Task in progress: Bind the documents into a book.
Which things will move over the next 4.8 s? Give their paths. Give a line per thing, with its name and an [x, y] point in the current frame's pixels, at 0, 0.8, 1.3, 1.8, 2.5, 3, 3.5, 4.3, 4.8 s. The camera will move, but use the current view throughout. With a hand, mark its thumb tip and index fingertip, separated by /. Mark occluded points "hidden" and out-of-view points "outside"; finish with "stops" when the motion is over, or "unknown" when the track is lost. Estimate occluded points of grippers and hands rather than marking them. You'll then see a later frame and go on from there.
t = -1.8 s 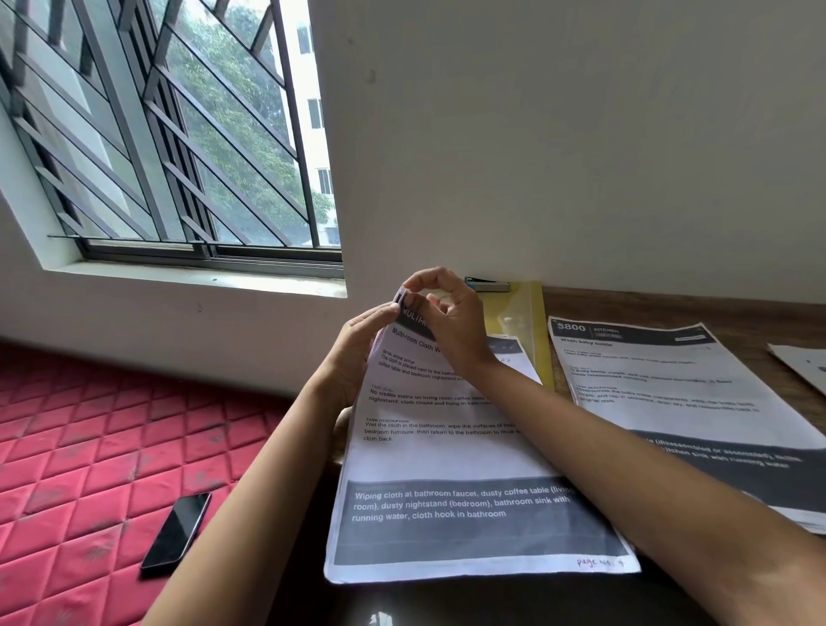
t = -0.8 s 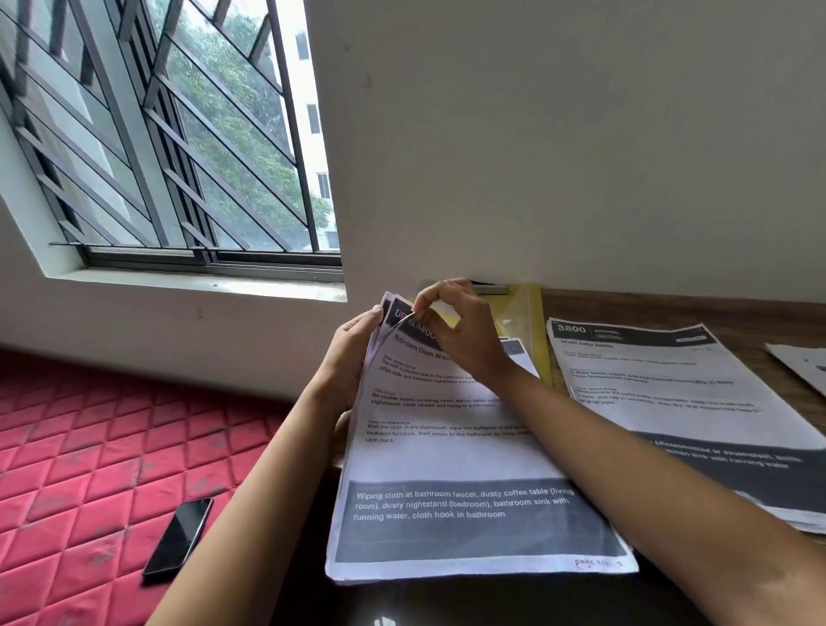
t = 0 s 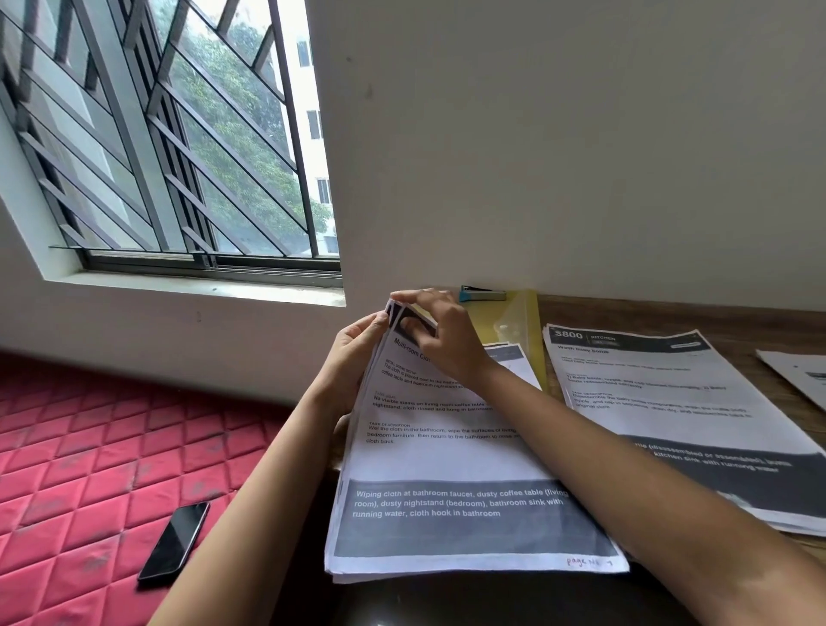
left hand: [388, 315]/[407, 314] [380, 338]/[387, 326] [384, 342]/[371, 314] [470, 352]/[457, 308] [429, 309]/[456, 347] [424, 306]/[449, 350] [425, 308]/[447, 309] [446, 318]/[468, 303] [454, 330]/[473, 331]
right hand: [407, 321]/[395, 297] [522, 357]/[531, 354] [515, 371]/[518, 344] [520, 374]/[499, 354] [526, 349]/[530, 369] [514, 363]/[508, 336] [507, 324]/[481, 337] [494, 346]/[480, 336] [494, 345]/[483, 337]

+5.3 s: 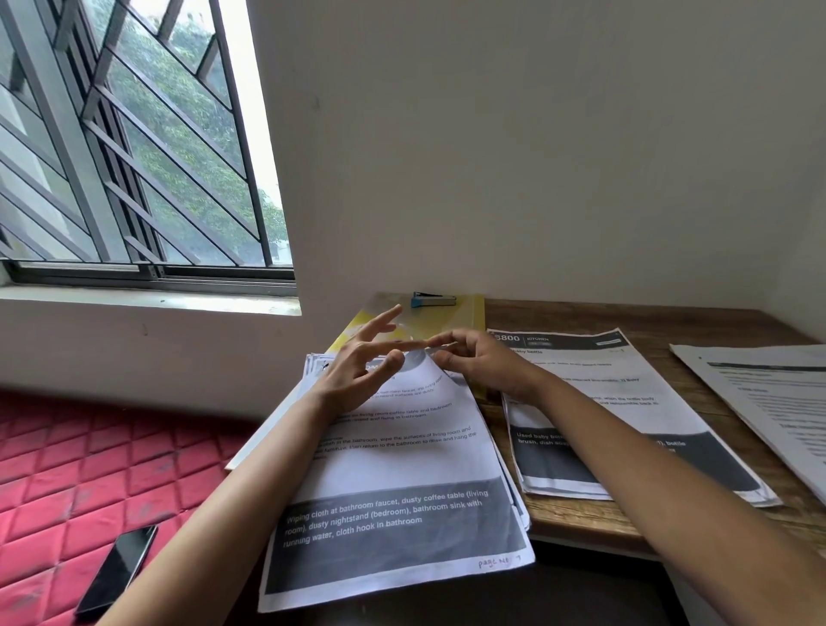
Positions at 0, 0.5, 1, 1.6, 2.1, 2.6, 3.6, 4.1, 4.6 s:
stack of printed documents: [398, 457] [395, 450] [400, 449] [400, 428] [397, 433] [392, 431] [394, 492] [391, 453] [391, 451]
printed sheet (compact powder page): hidden hidden [451, 328] [465, 326] [468, 358] [463, 345] [400, 370] [384, 443] [386, 441]
left hand: [403, 348]/[425, 335] [412, 356]/[409, 337] [401, 353]/[391, 349] [374, 338]/[361, 307] [361, 408]/[352, 374] [360, 415]/[349, 381] [263, 356]/[266, 345] [356, 419]/[334, 362] [362, 416]/[355, 386]
right hand: [433, 357]/[428, 347] [434, 341]/[427, 346] [440, 345]/[449, 337] [458, 313]/[453, 320] [474, 362]/[469, 354] [483, 368]/[479, 364] [464, 343]/[461, 341] [417, 411]/[430, 368] [432, 374]/[437, 362]

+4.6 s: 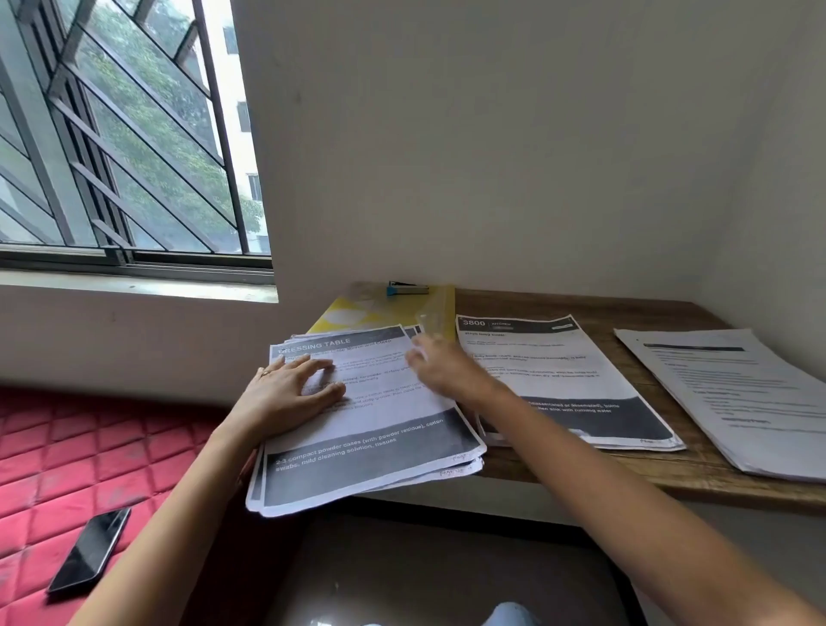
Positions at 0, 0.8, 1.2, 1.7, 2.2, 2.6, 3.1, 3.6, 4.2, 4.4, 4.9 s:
printed sheet (serum bottle page): hidden hidden [424, 328] [427, 325] [441, 311] [481, 241] [471, 267] [366, 395] [361, 409] stops
left hand: [343, 386]/[335, 363] [344, 387]/[335, 357] [336, 380]/[331, 356] [338, 380]/[332, 366] [335, 375]/[333, 365] [336, 373]/[333, 367] [321, 356]/[324, 356] [292, 339]/[275, 315] [323, 368]/[309, 337] [327, 372]/[313, 340] [336, 382]/[316, 338]
right hand: [406, 350]/[411, 342] [426, 345]/[432, 348] [430, 334]/[432, 344] [418, 344]/[425, 335] [458, 282]/[459, 283] [544, 213]/[541, 238] [538, 242]/[540, 261] [400, 350]/[410, 326] [412, 334]/[410, 331] [433, 344]/[436, 359] [406, 362]/[398, 335]

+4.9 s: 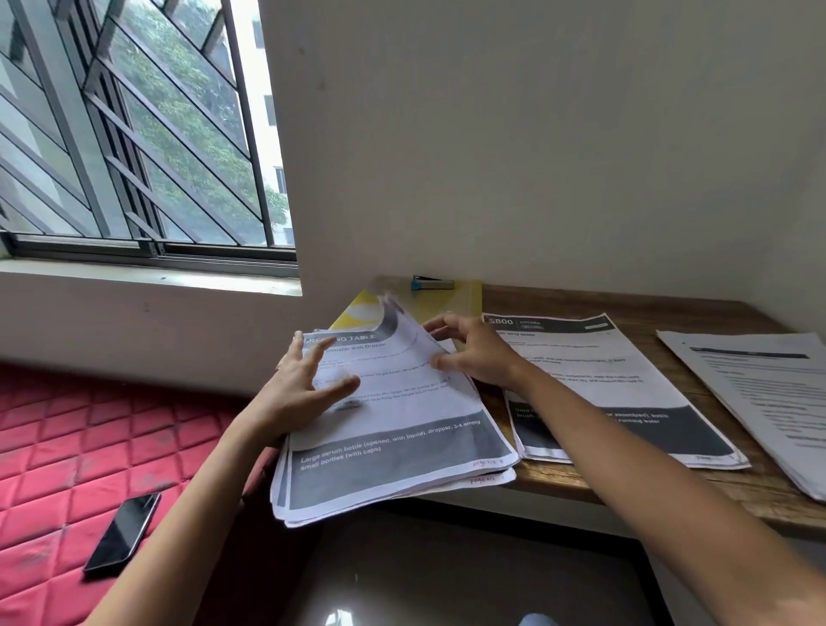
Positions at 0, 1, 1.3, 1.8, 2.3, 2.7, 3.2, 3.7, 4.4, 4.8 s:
stack of printed documents: [387, 423] [393, 419] [393, 423] [392, 423] [397, 422] [419, 389] [440, 359] [410, 384] [368, 477] [368, 477]
printed sheet (serum bottle page): [387, 410] [392, 406] [391, 412] [390, 414] [395, 413] [418, 383] [440, 352] [411, 378] [399, 399] hidden
printed sheet (eyebrow pencil page): hidden hidden hidden [422, 341] [416, 320] [434, 292] [469, 259] [513, 248] [494, 263] [409, 356]
left hand: [358, 381]/[337, 334] [371, 379]/[377, 335] [377, 371]/[373, 304] [382, 361]/[394, 332] [378, 352]/[388, 324] [363, 305]/[382, 301] [377, 255]/[382, 262] [398, 277]/[408, 278] [352, 217]/[414, 256] [346, 304]/[349, 297]
right hand: [431, 362]/[422, 333] [432, 338]/[426, 329] [427, 376]/[398, 344] [455, 336]/[451, 331] [437, 349]/[437, 336] [460, 311]/[459, 303] [494, 268]/[495, 262] [581, 214]/[576, 215] [556, 237]/[562, 236] [454, 316]/[456, 308]

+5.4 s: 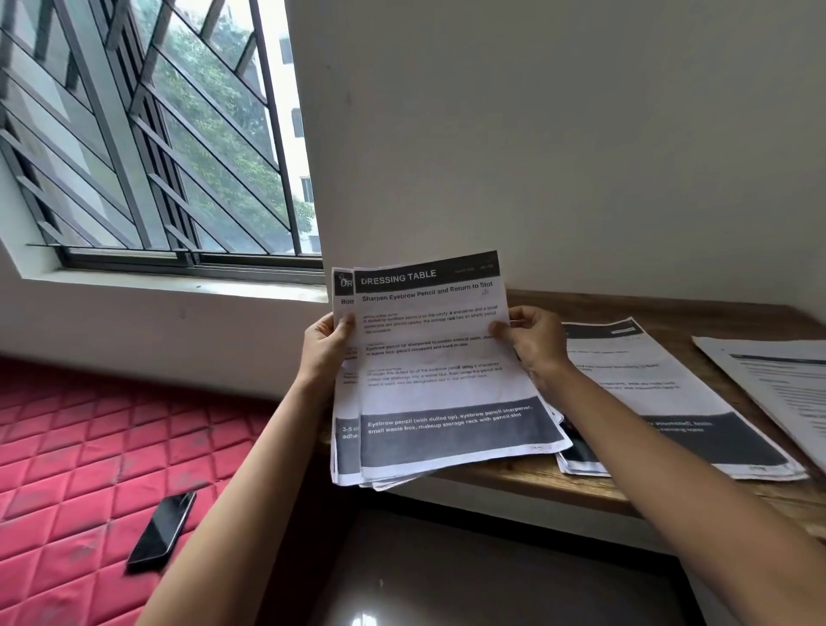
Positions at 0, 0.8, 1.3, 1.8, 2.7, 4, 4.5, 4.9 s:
printed sheet (eyebrow pencil page): [445, 361] [528, 342] [467, 357] [427, 381] [351, 406] [387, 413] [333, 492] [390, 501]
printed sheet (bottle label page): [346, 381] [399, 374] [365, 398] [403, 393] [469, 383] [510, 233] [408, 367] [382, 398]
left hand: [353, 315]/[363, 318] [356, 338]/[351, 324] [345, 303]/[351, 296] [370, 322]/[368, 329] [286, 351]/[294, 356] [309, 341]/[323, 359] [273, 312]/[322, 339] [321, 360]/[309, 343]
right hand: [485, 326]/[492, 320] [573, 324]/[582, 315] [509, 325]/[515, 318] [471, 332]/[474, 327] [469, 369]/[488, 365] [587, 202]/[581, 213] [459, 320]/[460, 324] [433, 343]/[439, 346]

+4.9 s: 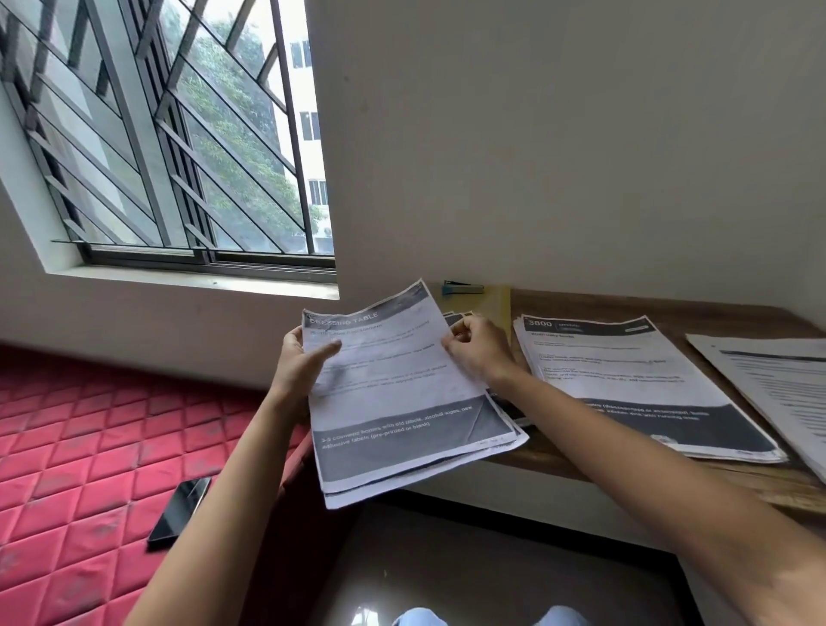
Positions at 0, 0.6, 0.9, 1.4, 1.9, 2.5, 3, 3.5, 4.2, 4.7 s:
stack of printed documents: [514, 416] [514, 416] [514, 416] [514, 416] [456, 413] [394, 410] [431, 390] [434, 429] [437, 399] [439, 400]
printed sheet (serum bottle page): hidden hidden hidden hidden hidden [386, 385] [428, 381] [373, 391] hidden hidden
printed sheet (eyebrow pencil page): [400, 480] [392, 483] [395, 482] [396, 484] [424, 462] [497, 409] [547, 390] [463, 427] [440, 436] [441, 452]
printed sheet (bottle label page): [394, 385] [380, 395] [379, 395] [380, 393] [406, 361] [473, 312] [543, 305] [455, 353] [433, 366] [435, 379]
printed sheet with dark bands: hidden [470, 367] [473, 357] [482, 337] [492, 336] [510, 413] [554, 397] hidden hidden hidden
left hand: [338, 348]/[326, 334] [319, 362]/[312, 337] [327, 361]/[317, 339] [322, 355]/[317, 339] [346, 334]/[336, 321] [354, 322]/[329, 312] [378, 340]/[348, 338] [357, 301]/[363, 327] [416, 309]/[391, 298] [449, 280]/[432, 272]
right hand: [442, 334]/[447, 337] [469, 362]/[494, 359] [483, 349]/[494, 349] [498, 313]/[503, 315] [487, 328]/[478, 325] [513, 301]/[511, 288] [583, 317]/[579, 307] [496, 341]/[495, 328] [477, 357]/[482, 334] [485, 356]/[475, 328]

